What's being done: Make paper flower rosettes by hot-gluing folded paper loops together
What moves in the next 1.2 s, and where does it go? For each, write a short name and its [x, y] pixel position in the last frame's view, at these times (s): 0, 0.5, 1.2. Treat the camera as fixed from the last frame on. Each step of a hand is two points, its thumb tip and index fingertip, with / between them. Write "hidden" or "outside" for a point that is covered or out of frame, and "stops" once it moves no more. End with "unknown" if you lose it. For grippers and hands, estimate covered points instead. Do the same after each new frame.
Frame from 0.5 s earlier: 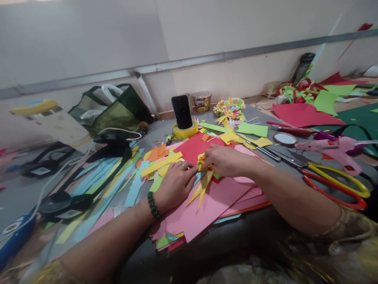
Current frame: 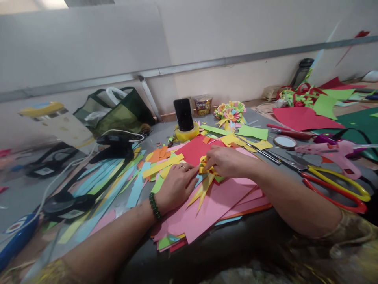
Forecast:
left hand: [196, 176]/[200, 173] [196, 176]/[200, 169] [193, 176]/[197, 160]
right hand: [216, 166]/[205, 174] [217, 163]/[206, 171] [213, 159]/[207, 154]

